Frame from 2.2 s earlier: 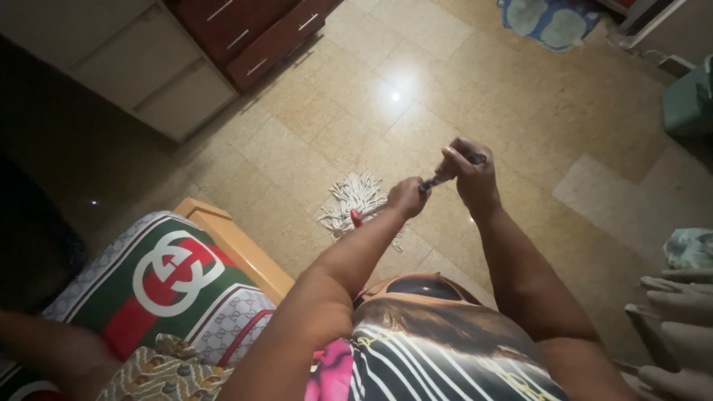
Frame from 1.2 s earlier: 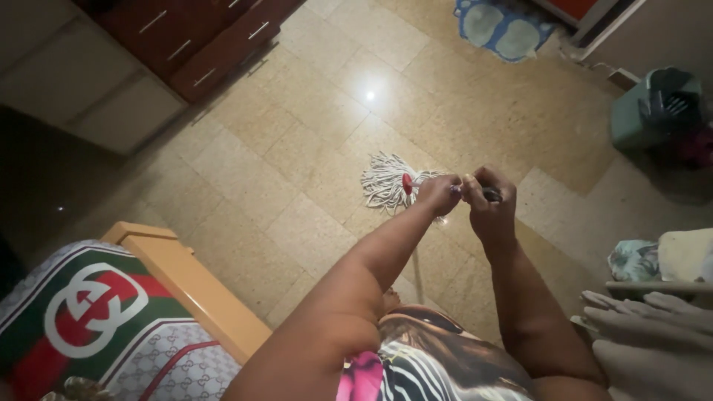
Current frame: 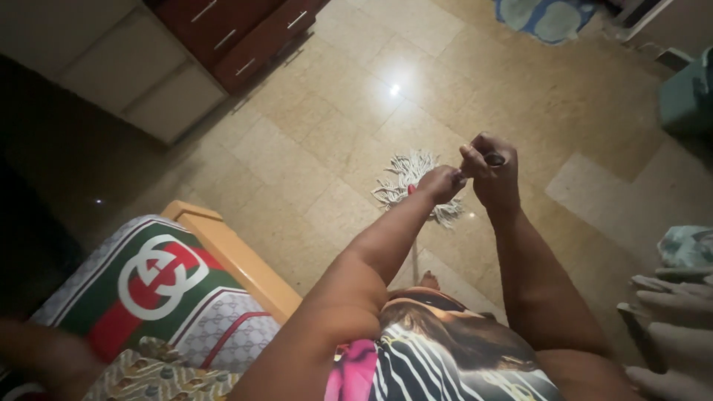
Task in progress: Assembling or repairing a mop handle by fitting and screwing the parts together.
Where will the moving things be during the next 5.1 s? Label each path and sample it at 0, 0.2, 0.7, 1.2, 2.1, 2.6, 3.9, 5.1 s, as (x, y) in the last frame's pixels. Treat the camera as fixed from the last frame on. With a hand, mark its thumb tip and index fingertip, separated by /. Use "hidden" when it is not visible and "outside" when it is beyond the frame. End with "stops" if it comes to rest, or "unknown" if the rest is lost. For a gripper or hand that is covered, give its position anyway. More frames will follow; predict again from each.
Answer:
white string mop with purple patterned handle: (412, 188) (388, 201) (345, 236) (327, 259) (492, 164) (513, 154) (383, 246) (385, 275)
left hand: (466, 181)/(460, 181) (445, 190)/(440, 192) (407, 218)/(397, 222) (400, 228)/(395, 228) (526, 192)/(524, 188) (549, 188)/(540, 186) (444, 239)/(436, 237) (472, 268)/(466, 266)
right hand: (464, 147)/(469, 160) (435, 155)/(441, 168) (384, 190)/(392, 205) (390, 208)/(393, 222) (548, 188)/(550, 198) (582, 180)/(585, 192) (443, 230)/(447, 239) (515, 265)/(513, 280)

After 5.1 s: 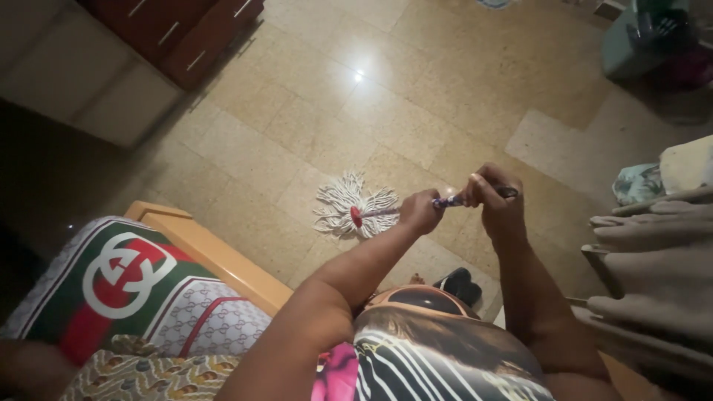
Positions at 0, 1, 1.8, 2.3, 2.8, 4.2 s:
white string mop with purple patterned handle: (359, 216) (487, 140) (391, 220) (325, 252) (277, 262) (392, 133)
left hand: (444, 202)/(438, 202) (520, 160)/(515, 160) (463, 208)/(455, 208) (412, 226)/(403, 224) (357, 231)/(353, 231) (459, 139)/(452, 144)
right hand: (475, 175)/(474, 190) (542, 135)/(544, 146) (477, 172)/(481, 187) (417, 194)/(421, 207) (349, 220)/(355, 229) (486, 113)/(488, 126)

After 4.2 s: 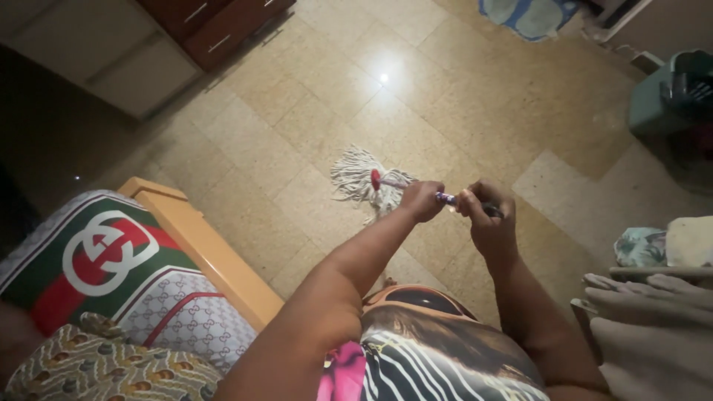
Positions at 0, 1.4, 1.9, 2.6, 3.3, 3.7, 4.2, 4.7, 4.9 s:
white string mop with purple patterned handle: (377, 179) (275, 207) (215, 212) (219, 234) (235, 242) (198, 233) (114, 217) (90, 222) (85, 249)
left hand: (447, 196)/(440, 198) (365, 217)/(361, 217) (309, 212)/(303, 214) (308, 227)/(303, 226) (320, 223)/(318, 219) (287, 216)/(285, 213) (217, 213)/(216, 208) (199, 213)/(198, 211) (199, 224)/(199, 222)
right hand: (466, 192)/(465, 205) (366, 201)/(367, 212) (279, 208)/(283, 218) (270, 215)/(274, 225) (304, 220)/(311, 229) (254, 217)/(262, 225) (165, 217)/(179, 222) (145, 210)/(152, 219) (147, 205)/(151, 217)

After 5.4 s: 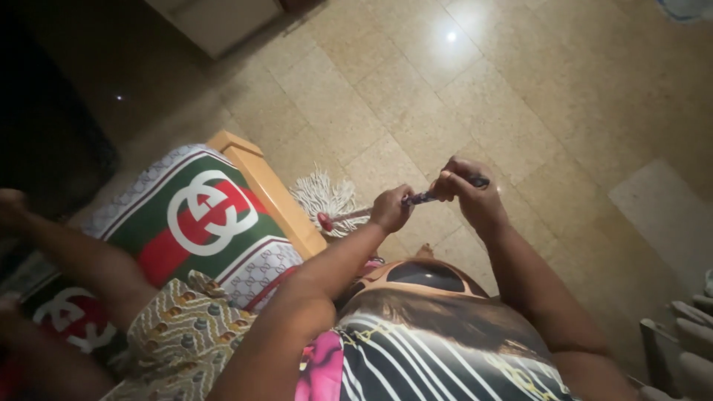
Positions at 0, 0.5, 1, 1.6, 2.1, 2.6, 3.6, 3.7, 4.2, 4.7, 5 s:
white string mop with purple patterned handle: (328, 221) (411, 218) (503, 169) (581, 139) (539, 181) (500, 208) (623, 113) (624, 99) (638, 86) (682, 141) (672, 107)
left hand: (415, 198)/(411, 198) (500, 214)/(499, 207) (570, 209)/(570, 206) (597, 201)/(599, 197) (591, 221)/(582, 218) (558, 236)/(556, 229) (587, 184)/(584, 175) (579, 180)/(577, 163) (611, 164)/(614, 158) (654, 227)/(644, 222) (632, 198)/(623, 196)
right hand: (444, 173)/(446, 187) (592, 207)/(592, 222) (705, 234)/(702, 248) (699, 238)/(696, 246) outside/(708, 244) (668, 244)/(659, 255) (638, 224)/(651, 226) (621, 214)/(635, 216) (659, 175)/(665, 175) (689, 250)/(700, 251) (655, 223)/(668, 220)

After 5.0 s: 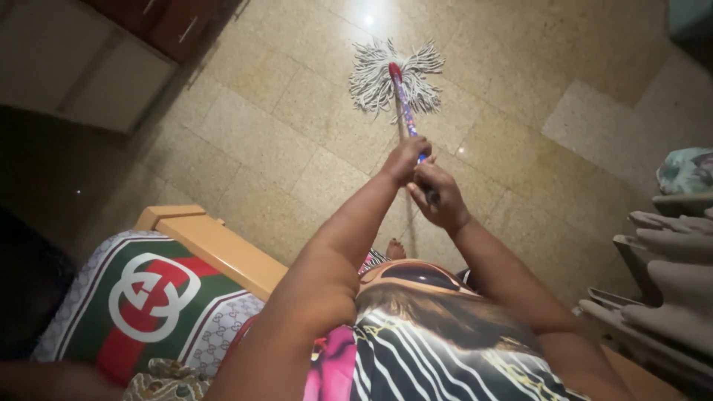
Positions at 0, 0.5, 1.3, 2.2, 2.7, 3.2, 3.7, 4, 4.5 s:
white string mop with purple patterned handle: (396, 74) (372, 3) (367, 80) (376, 80) (341, 11) (341, 42) (347, 133) (345, 140) (310, 83)
left hand: (432, 156)/(425, 157) (413, 93)/(410, 85) (460, 146)/(448, 136) (455, 146)/(450, 140) (417, 82)/(413, 74) (427, 129)/(418, 122) (438, 195)/(432, 189) (418, 203)/(416, 197) (393, 139)/(389, 134)
right hand: (410, 186)/(417, 181) (392, 94)/(397, 93) (444, 159)/(445, 162) (447, 165)/(451, 170) (396, 83)/(399, 87) (408, 137)/(408, 143) (427, 221)/(430, 228) (402, 234)/(405, 235) (366, 157)/(370, 161)

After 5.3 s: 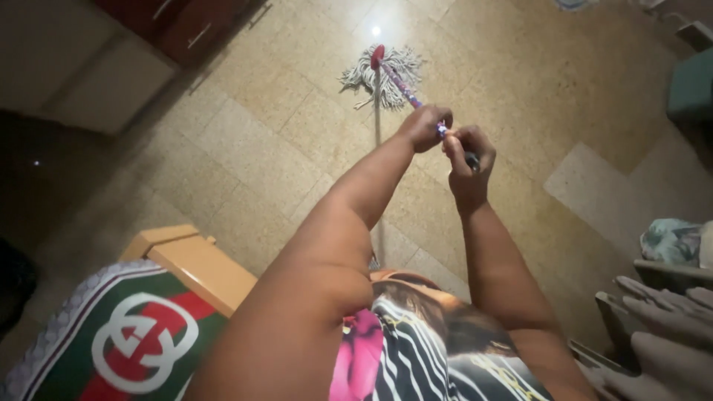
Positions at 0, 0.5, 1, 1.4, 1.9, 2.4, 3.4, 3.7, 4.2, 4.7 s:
white string mop with purple patterned handle: (379, 59) (396, 161) (391, 155) (340, 112) (301, 47) (321, 66) (382, 179) (359, 110) (312, 40) (317, 80)
left hand: (450, 132)/(446, 126) (470, 206)/(467, 201) (443, 207)/(445, 200) (408, 152)/(406, 144) (377, 72)/(374, 69) (389, 58)/(398, 58) (440, 171)/(438, 164) (404, 141)/(406, 134) (367, 58)/(370, 57) (380, 74)/(377, 66)
right hand: (449, 138)/(449, 142) (477, 235)/(478, 237) (442, 247)/(444, 247) (394, 165)/(399, 178) (354, 53)/(355, 72) (366, 40)/(369, 60) (432, 204)/(446, 212) (390, 166)/(393, 167) (343, 44)/(350, 60) (352, 32)/(360, 51)

